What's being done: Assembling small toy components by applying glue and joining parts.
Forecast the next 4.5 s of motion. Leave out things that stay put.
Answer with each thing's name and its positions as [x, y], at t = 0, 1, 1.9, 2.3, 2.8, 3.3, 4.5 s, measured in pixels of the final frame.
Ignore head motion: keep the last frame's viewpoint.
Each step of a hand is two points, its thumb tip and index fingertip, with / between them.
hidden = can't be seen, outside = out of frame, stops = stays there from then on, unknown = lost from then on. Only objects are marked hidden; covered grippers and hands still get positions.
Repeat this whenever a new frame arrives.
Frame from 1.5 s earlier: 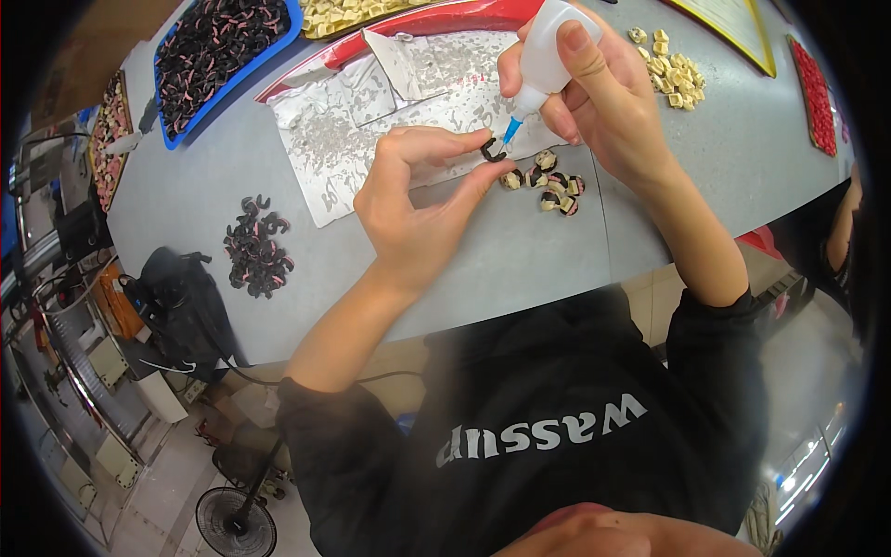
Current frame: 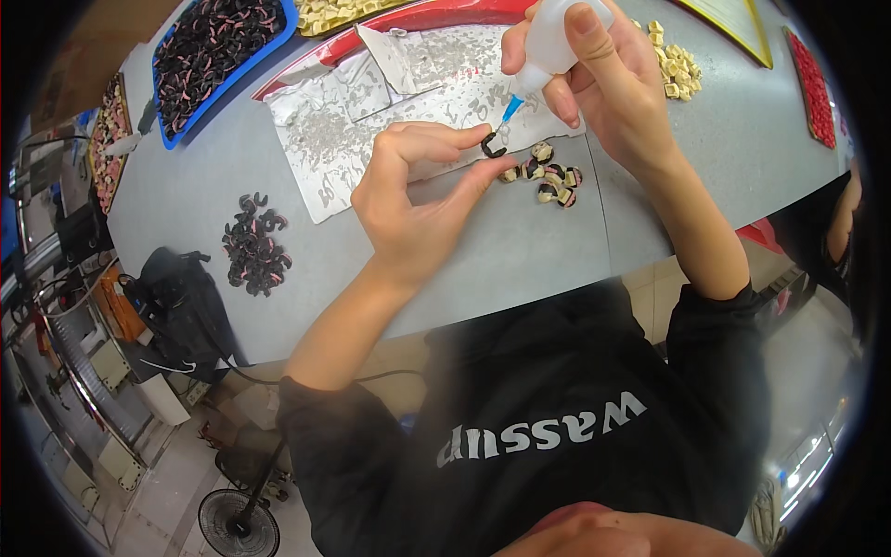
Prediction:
glue bottle with blue nozzle: [553, 38] [543, 92] [503, 98] stops
black C-shaped toy piece: [491, 146] [473, 148] [467, 155] [466, 149] [472, 153] [480, 142] [498, 241]
cream toy head piece: hidden hidden [507, 109] [504, 126] [482, 150] [492, 138] [509, 240]
left hand: [501, 160]/[449, 151] [488, 163]/[428, 156] [486, 165]/[425, 175] [489, 166]/[430, 164] [490, 166]/[437, 166] [484, 159]/[436, 149] [513, 240]/[468, 219]
right hand: [688, 88]/[586, 30] [571, 90]/[582, 57] [518, 121]/[499, 91] [517, 129]/[501, 99] [488, 154]/[482, 129] [501, 132]/[490, 100] [521, 253]/[513, 151]

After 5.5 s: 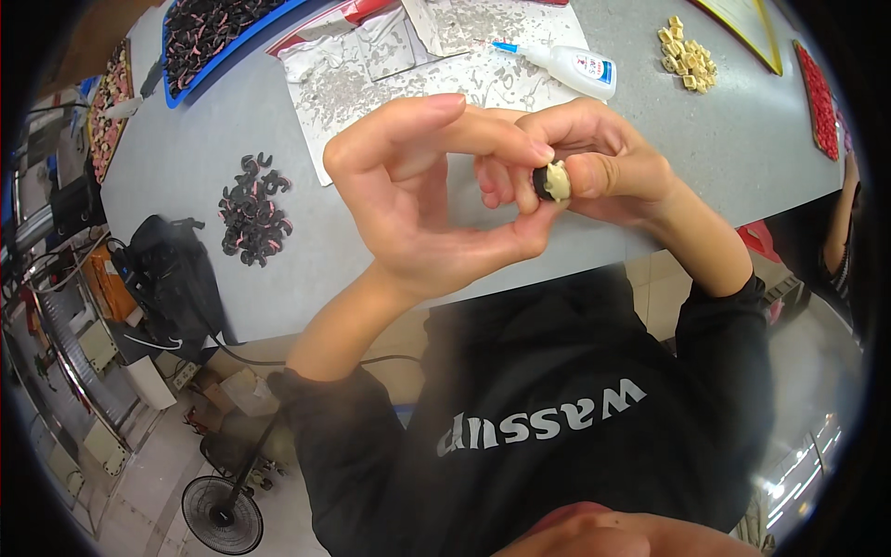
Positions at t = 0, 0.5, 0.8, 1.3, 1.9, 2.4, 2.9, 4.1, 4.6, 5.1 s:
glue bottle with blue nozzle: [575, 68] [575, 68] [575, 68] [575, 68] [575, 68] [575, 68] [577, 66] [614, 9] outside outside
black C-shaped toy piece: [542, 182] [550, 255] [560, 275] [520, 186] [538, 158] [491, 169] stops
cream toy head piece: [558, 181] [563, 254] [569, 275] [531, 177] [552, 152] [491, 168] stops
black C-shaped toy piece: hidden hidden hidden hidden hidden hidden hidden [314, 252] [383, 188] [491, 69]
left hand: [552, 190]/[469, 104] [572, 278]/[540, 230] [563, 295]/[561, 269] [529, 209]/[461, 63] [499, 171]/[465, 75] [160, 180]/[149, 166] [269, 263]/[256, 256] [322, 260]/[320, 250] [393, 197]/[380, 181] [499, 90]/[484, 52]
right hand: [574, 180]/[522, 198] [593, 296]/[548, 259] [597, 321]/[558, 269] [556, 168]/[524, 204] [548, 182]/[545, 146] [571, 110]/[572, 67] [560, 66]/[565, 36] outside outside outside

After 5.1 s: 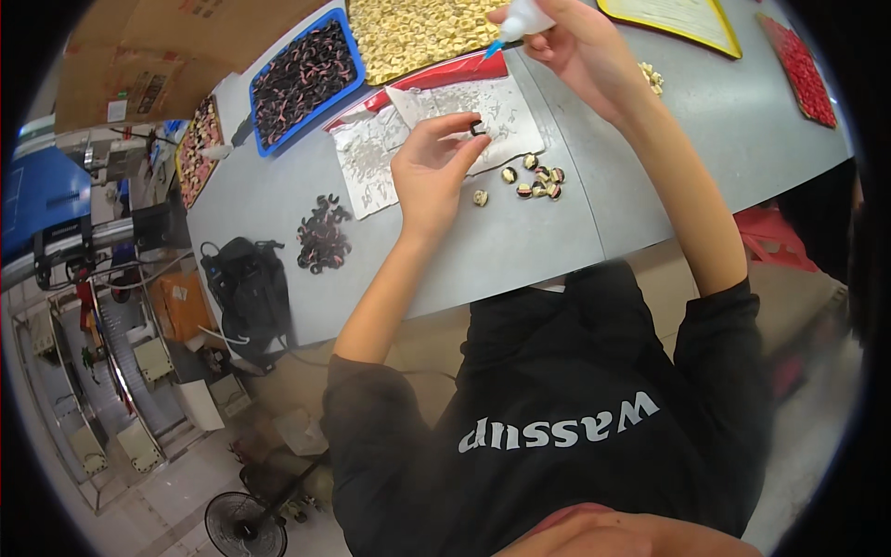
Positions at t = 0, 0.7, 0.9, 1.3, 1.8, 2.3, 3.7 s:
glue bottle with blue nozzle: [529, 14] [509, 54] [499, 58] [502, 60] [505, 66] [506, 66] [505, 57]
left hand: [484, 142]/[470, 117] [485, 152]/[448, 123] [489, 142]/[447, 118] [485, 140]/[443, 119] [482, 139]/[440, 120] stops
right hand: outside [512, 23]/[490, 62] [558, 28]/[517, 51] [552, 24]/[515, 47] [508, 43]/[493, 55] [516, 25]/[500, 61] [523, 14]/[499, 22]

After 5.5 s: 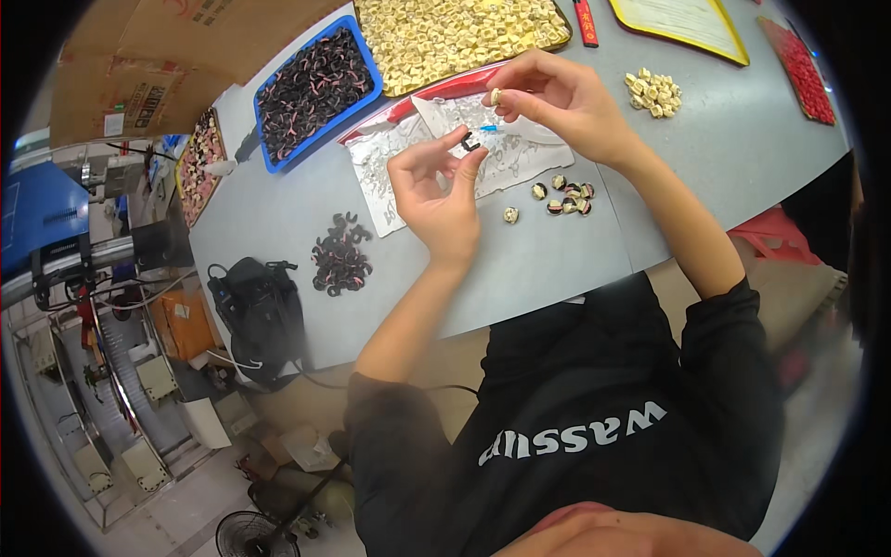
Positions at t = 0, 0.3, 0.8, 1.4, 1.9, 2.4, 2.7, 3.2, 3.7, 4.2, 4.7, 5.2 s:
black C-shaped toy piece: [469, 143] [465, 149] [476, 159] [490, 163] [506, 186] [523, 222] [526, 222] [525, 227] [491, 175] [499, 183] stops
cream toy head piece: [496, 97] [489, 129] [483, 153] [495, 161] [512, 185] [529, 220] [531, 221] [530, 224] [494, 170] [505, 179] stops
left hand: [483, 153]/[436, 147] [481, 158]/[433, 157] [490, 168]/[442, 164] [506, 173]/[457, 163] [522, 192]/[492, 176] [541, 222]/[516, 205] [548, 231]/[521, 208] [547, 227]/[524, 211] [511, 185]/[485, 162] [499, 197]/[500, 148] [492, 190]/[508, 153] [494, 192]/[511, 160]
right hand: [504, 108]/[490, 92] [498, 134]/[483, 125] [491, 149]/[485, 148] [505, 153]/[484, 128] [523, 188]/[491, 143] [535, 234]/[512, 164] [536, 236]/[513, 165] [537, 242]/[514, 167] [502, 158]/[500, 155] [516, 206]/[489, 175] [506, 187]/[493, 170] [509, 193]/[492, 169]

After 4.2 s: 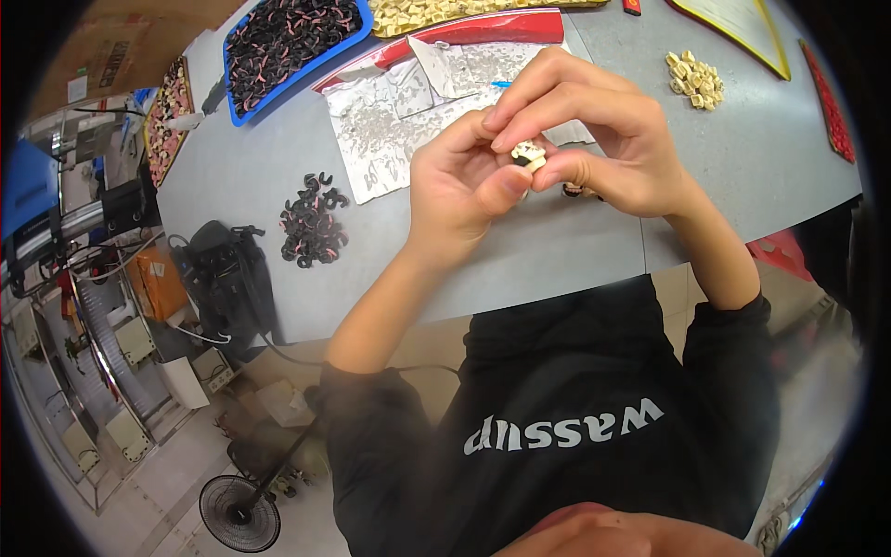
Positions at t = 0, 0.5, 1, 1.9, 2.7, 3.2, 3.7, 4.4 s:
black C-shaped toy piece: [521, 159] [518, 160] [521, 164] [499, 138] [536, 195] [542, 202] [539, 209] [551, 161]
cream toy head piece: [529, 155] [526, 157] [531, 160] [511, 134] [550, 188] [554, 194] [551, 207] [559, 161]
left hand: [520, 178]/[525, 112] [509, 165]/[532, 119] [511, 168]/[535, 129] [521, 154]/[495, 118] [551, 194]/[533, 175] [555, 199]/[531, 185] [554, 211]/[532, 216] [545, 177]/[548, 155]
right hand: [540, 192]/[511, 146] [527, 163]/[516, 141] [532, 172]/[514, 139] [533, 148]/[514, 73] [555, 184]/[519, 127] [558, 186]/[529, 149] [559, 201]/[541, 160] [579, 38]/[589, 23]

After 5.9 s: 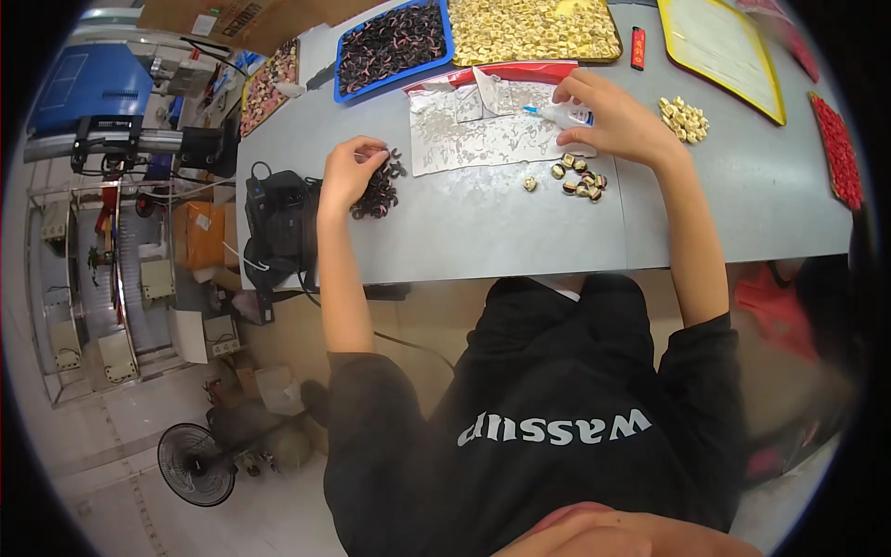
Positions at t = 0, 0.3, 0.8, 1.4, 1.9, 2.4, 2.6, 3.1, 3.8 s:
black C-shaped toy piece: hidden hidden hidden hidden hidden [395, 161] [397, 153] [517, 134] [504, 137]
left hand: [379, 154]/[377, 146] [385, 155]/[379, 147] [402, 167]/[394, 158] [398, 156]/[390, 152] [403, 166]/[395, 156] [399, 168]/[397, 156] [403, 158]/[402, 146] [522, 142]/[517, 128] [515, 149]/[510, 129]

